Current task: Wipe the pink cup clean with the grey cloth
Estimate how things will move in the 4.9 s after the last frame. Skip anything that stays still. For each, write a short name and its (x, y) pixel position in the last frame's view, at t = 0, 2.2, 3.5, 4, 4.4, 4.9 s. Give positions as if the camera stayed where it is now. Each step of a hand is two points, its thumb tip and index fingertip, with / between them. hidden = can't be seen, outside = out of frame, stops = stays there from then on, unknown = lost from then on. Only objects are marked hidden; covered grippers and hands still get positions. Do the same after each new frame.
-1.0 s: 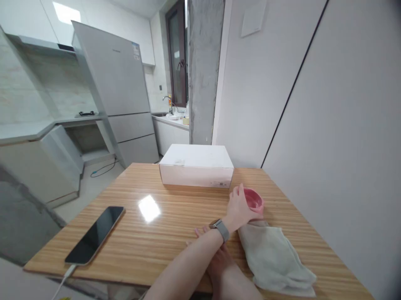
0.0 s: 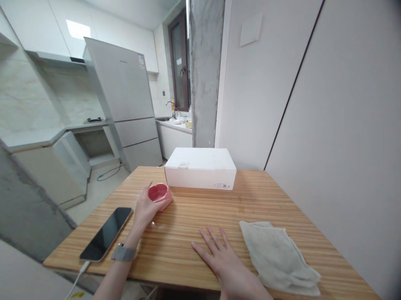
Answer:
grey cloth: (278, 257) (147, 242) stops
left hand: (167, 198)/(152, 182) (129, 245)/(134, 228) (208, 241)/(208, 257) stops
right hand: outside/(193, 244) (227, 258)/(220, 257) (208, 243)/(210, 260) stops

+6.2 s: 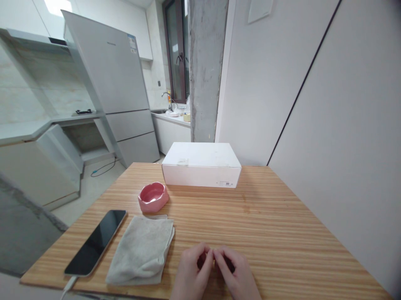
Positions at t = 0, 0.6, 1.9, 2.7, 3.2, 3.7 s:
pink cup: (154, 197) (154, 197) (156, 195) (203, 196) stops
grey cloth: (142, 250) (142, 250) (142, 250) (142, 250) (147, 247) (157, 247)
left hand: (213, 250)/(214, 268) (213, 250)/(214, 266) (161, 199)/(152, 185) (208, 206)/(202, 182) (151, 268)/(157, 237) (147, 273)/(152, 248)
right hand: (214, 251)/(212, 267) (214, 252)/(212, 265) (215, 247)/(219, 269) (215, 249)/(219, 270) (214, 249)/(218, 271) (213, 250)/(203, 256)

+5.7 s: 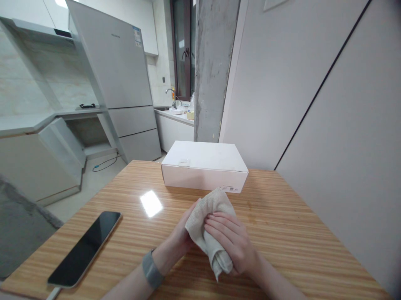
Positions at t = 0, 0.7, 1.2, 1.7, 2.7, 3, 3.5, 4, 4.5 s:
pink cup: hidden (198, 244) (203, 223) (201, 226) (197, 233) (200, 222) (195, 235) (201, 238) (205, 227)
grey cloth: (211, 227) (211, 232) (216, 217) (207, 233) (212, 229) (214, 222) (210, 234) (217, 237) (222, 226)
right hand: (218, 260)/(203, 229) (212, 264)/(198, 245) (209, 234)/(201, 221) (203, 254)/(194, 242) (209, 250)/(197, 235) (207, 243)/(199, 228) (206, 255)/(195, 244) (213, 255)/(204, 247) (216, 248)/(206, 237)

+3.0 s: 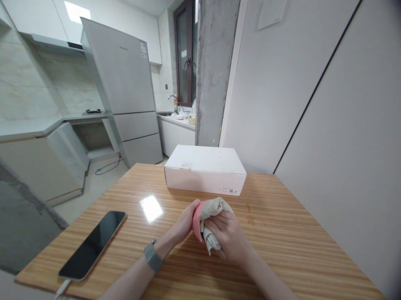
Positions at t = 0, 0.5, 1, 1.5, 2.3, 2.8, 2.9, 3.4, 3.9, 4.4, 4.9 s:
pink cup: (200, 221) (195, 232) (201, 236) (205, 226) (203, 213) (202, 219) (202, 218) (201, 229) (209, 213) (208, 213) (202, 226)
grey cloth: (214, 221) (210, 231) (216, 235) (221, 224) (218, 209) (217, 217) (217, 215) (218, 223) (227, 211) (223, 215) (218, 221)
left hand: (200, 200)/(208, 207) (202, 200)/(212, 212) (207, 207)/(217, 216) (205, 202)/(216, 209) (200, 197)/(213, 200) (202, 200)/(211, 207) (202, 200)/(212, 205) (208, 202)/(216, 208) (209, 204)/(217, 204) (207, 205)/(211, 206) (205, 199)/(215, 206)
right hand: (207, 239)/(199, 226) (206, 250)/(196, 240) (212, 250)/(204, 244) (215, 244)/(206, 234) (211, 226)/(204, 219) (210, 234)/(204, 227) (211, 232)/(205, 226) (211, 241)/(204, 233) (219, 230)/(210, 219) (216, 231)/(208, 220) (212, 241)/(204, 229)

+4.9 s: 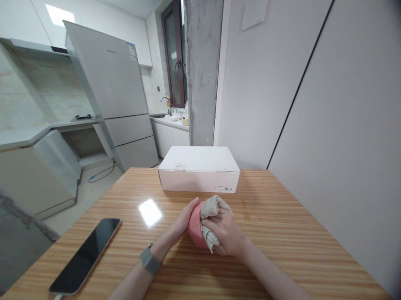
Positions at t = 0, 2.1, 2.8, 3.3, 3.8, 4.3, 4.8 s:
pink cup: (198, 226) (203, 209) (199, 219) (197, 224) (199, 218) (200, 212) (192, 205)
grey cloth: (212, 219) (216, 209) (211, 217) (212, 223) (219, 208) (211, 216) (223, 193)
right hand: (207, 240)/(199, 228) (210, 225)/(202, 215) (204, 234)/(197, 225) (206, 239)/(198, 228) (210, 224)/(202, 209) (203, 232)/(194, 217) (230, 190)/(222, 188)

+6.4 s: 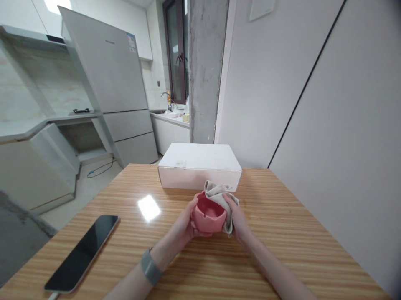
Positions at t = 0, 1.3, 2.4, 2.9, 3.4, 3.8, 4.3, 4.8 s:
pink cup: (209, 213) (214, 220) (211, 221) (203, 205) (203, 207) (203, 208) (210, 215) (203, 208)
grey cloth: hidden (226, 200) (223, 205) (215, 199) (221, 199) (215, 197) (220, 196) (213, 198)
left hand: (199, 199)/(209, 202) (202, 203)/(214, 209) (199, 201)/(213, 208) (196, 197)/(204, 196) unknown

